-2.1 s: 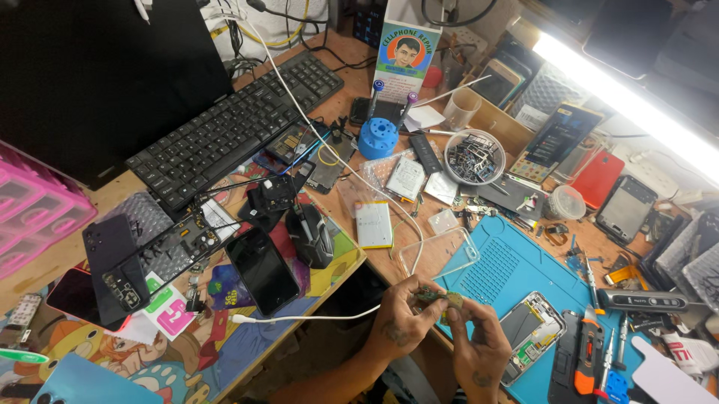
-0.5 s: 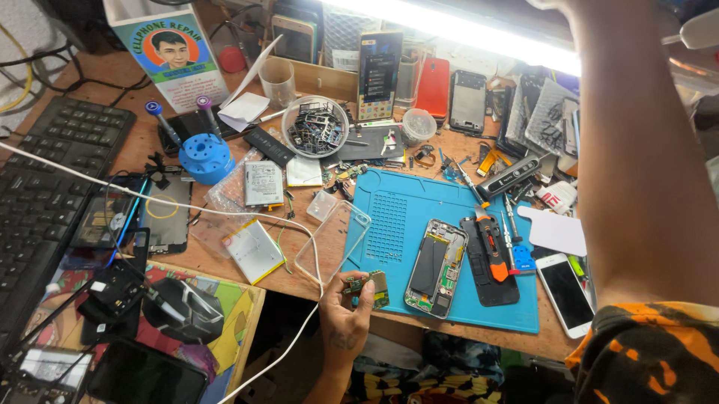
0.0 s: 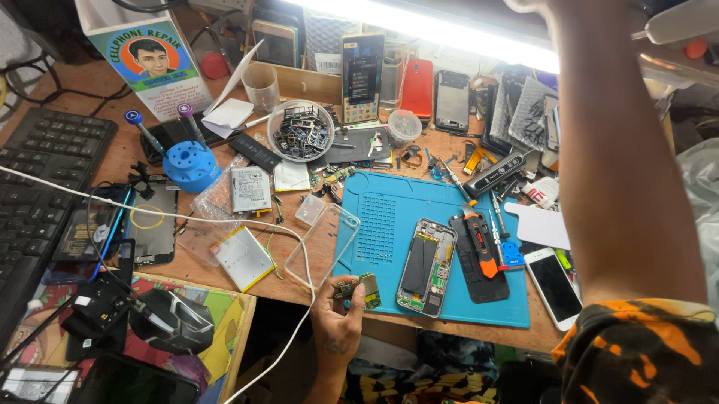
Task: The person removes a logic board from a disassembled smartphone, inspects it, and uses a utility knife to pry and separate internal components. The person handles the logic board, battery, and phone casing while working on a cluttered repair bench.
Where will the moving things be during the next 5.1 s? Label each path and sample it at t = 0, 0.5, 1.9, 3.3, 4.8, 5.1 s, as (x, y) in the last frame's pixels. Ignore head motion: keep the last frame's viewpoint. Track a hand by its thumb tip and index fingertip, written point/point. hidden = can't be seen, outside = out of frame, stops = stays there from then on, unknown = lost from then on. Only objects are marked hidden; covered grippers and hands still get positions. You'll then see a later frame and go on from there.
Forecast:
green logic board: (362, 291) (366, 289) (421, 295) (403, 299) stops
orange and black utility knife: (480, 244) (480, 244) (480, 244) (483, 252) (510, 313) (499, 311)
left hand: (362, 287)/(359, 283) (367, 283)/(364, 279) (427, 316)/(417, 281) (412, 314)/(404, 299) (409, 310)/(393, 275) (412, 313)/(398, 292)

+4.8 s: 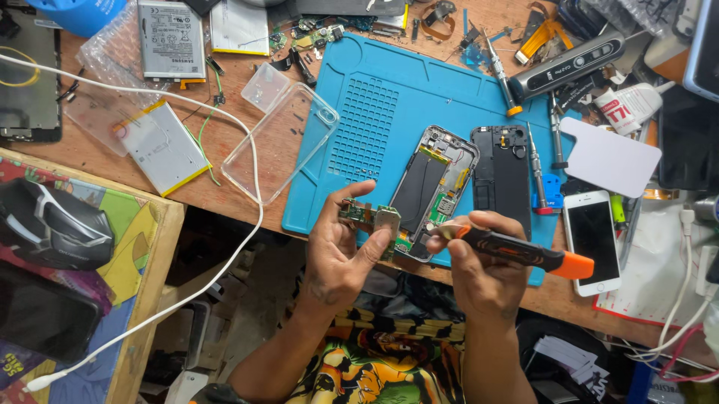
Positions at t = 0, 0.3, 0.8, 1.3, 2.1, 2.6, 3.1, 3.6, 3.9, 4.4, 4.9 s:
green logic board: (376, 221) (377, 224) (375, 226) (377, 228) (374, 233) (373, 235) (376, 237) (380, 238) (375, 239) (351, 222) (380, 194)
orange and black utility knife: (511, 249) (499, 245) (488, 250) (484, 253) (476, 256) (479, 248) (485, 252) (487, 262) (486, 258) (508, 279) (533, 233)
left hand: (386, 235)/(372, 186) (390, 238)/(376, 209) (390, 238)/(373, 219) (391, 237)/(381, 221) (388, 236)/(376, 226) (388, 241)/(379, 232) (388, 247)/(382, 228) (394, 252)/(364, 221) (389, 249)/(376, 231) (370, 233)/(367, 219) (387, 201)/(388, 186)
right hand: (460, 245)/(474, 215) (443, 236)/(453, 214) (421, 231)/(446, 220) (418, 227)/(441, 222) (409, 231)/(433, 228) (412, 236)/(433, 229) (420, 238)/(440, 230) (418, 241)/(444, 235) (419, 243)/(442, 233) (462, 275)/(470, 249) (475, 242)/(524, 209)

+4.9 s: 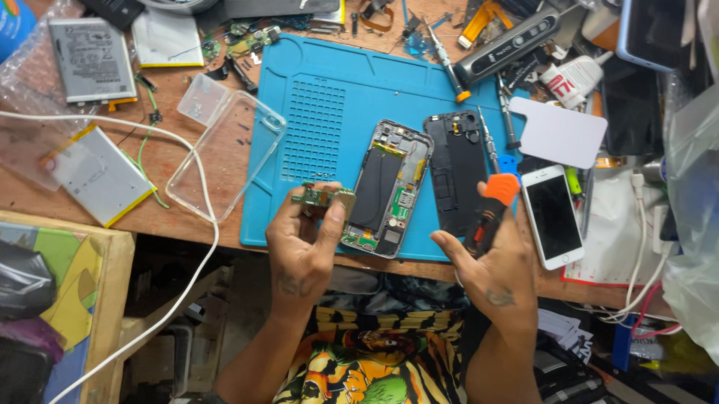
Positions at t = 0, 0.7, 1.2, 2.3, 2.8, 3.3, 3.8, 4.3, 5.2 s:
green logic board: (330, 201) (335, 190) (335, 189) (310, 221) (311, 221) (328, 228) stops
orange and black utility knife: (490, 219) (469, 193) stops
metal tweezers: (586, 208) (598, 233) (607, 252) (376, 249) (335, 241) (348, 229) (343, 228) (346, 235) (345, 238)
left hand: (338, 207)/(338, 192) (349, 198)/(323, 160) (349, 199)/(324, 164) (303, 203)/(308, 196) (301, 207)/(305, 204) (323, 223)/(325, 216) (326, 227)/(329, 216) (333, 222)/(323, 179) (332, 219)/(334, 186)
right hand: (435, 235)/(479, 196) (456, 227)/(501, 182) (575, 232)/(589, 220) (398, 275)/(390, 243) (352, 260)/(341, 230) (379, 241)/(362, 220) (380, 246)/(354, 222) (378, 251)/(355, 229) (378, 252)/(357, 233)

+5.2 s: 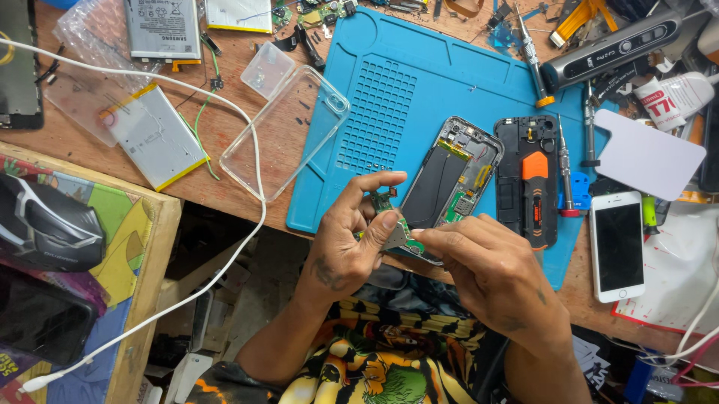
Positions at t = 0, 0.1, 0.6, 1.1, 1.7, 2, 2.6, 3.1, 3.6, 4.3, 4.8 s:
green logic board: (391, 224) (392, 222) (389, 222) (389, 219) (390, 219) (389, 218) (384, 217) (383, 217) (383, 217) (383, 212) (383, 201)
metal tweezers: (418, 240) (418, 240) (415, 241) (415, 239) (416, 238) (415, 237) (419, 237) (416, 236) (415, 236) (431, 235) (432, 235)
left hand: (397, 214)/(401, 177) (399, 214)/(402, 176) (390, 207)/(397, 171) (389, 205)/(391, 167) (388, 206)/(387, 168) (386, 206)/(386, 170) (378, 207)/(376, 173) (379, 208)/(376, 174) (378, 208)/(375, 174) (386, 220)/(373, 164) (372, 203)/(361, 169)
right hand: (438, 255)/(423, 233) (441, 256)/(421, 233) (434, 252)/(418, 233) (427, 255)/(416, 228) (428, 253)/(417, 228) (423, 251)/(418, 228) (426, 250)/(426, 233) (422, 252)/(420, 233) (422, 251)/(421, 231) (437, 242)/(435, 225) (434, 248)/(433, 217)

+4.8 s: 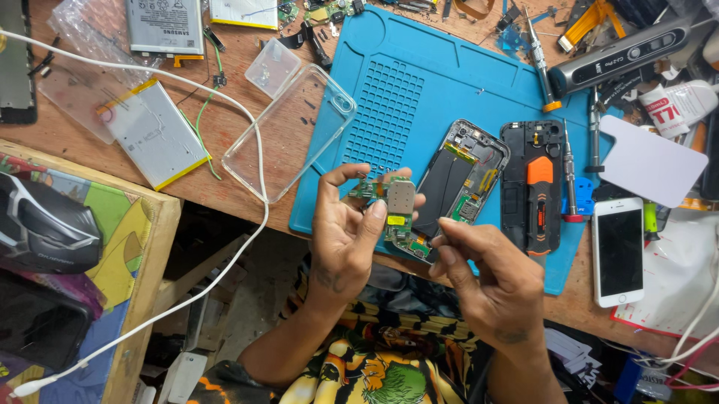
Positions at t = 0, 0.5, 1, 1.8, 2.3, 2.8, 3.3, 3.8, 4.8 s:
green logic board: (392, 203) (404, 212) (403, 221) (399, 221) (398, 222) (395, 222) (413, 182) (422, 179) (422, 179)
metal tweezers: (440, 238) (434, 240) (435, 246) (438, 245) (433, 243) (431, 243) (518, 232) (508, 227) (506, 219)
left hand: (381, 205)/(371, 170) (394, 219)/(380, 176) (402, 234)/(388, 185) (391, 226)/(390, 193) (388, 226)/(390, 196) (386, 225)/(392, 191) (412, 191)/(407, 123) (428, 313)/(449, 288) (417, 235)/(415, 229)
right hand: (442, 252)/(442, 220) (432, 252)/(431, 221) (436, 261)/(429, 228) (443, 257)/(440, 228) (435, 257)/(429, 227) (439, 256)/(433, 226) (514, 241)/(520, 220) stops

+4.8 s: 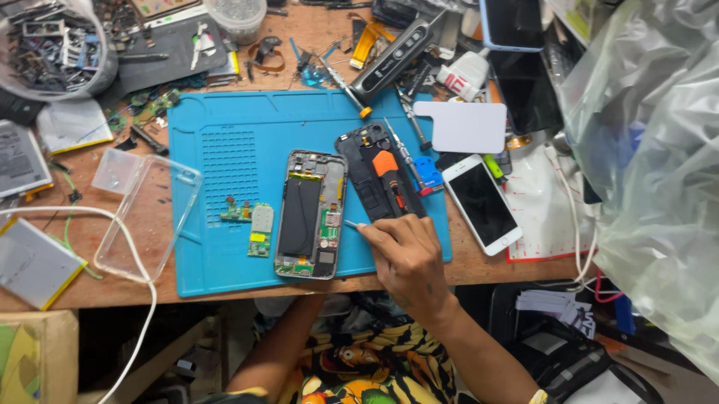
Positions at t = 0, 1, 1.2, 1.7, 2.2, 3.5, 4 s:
green logic board: (256, 222) (240, 221) (243, 218) (242, 212) (258, 129) (258, 135) (258, 135)
metal tweezers: (353, 226) (413, 206) stops
left hand: (354, 265)/(353, 260) (255, 249)/(232, 229) (250, 246)/(233, 227) (250, 230)/(226, 219) (264, 156)/(239, 142) (306, 243)/(284, 218) (304, 233)/(283, 205)
right hand: (369, 241)/(362, 225) (422, 216)/(423, 204) stops

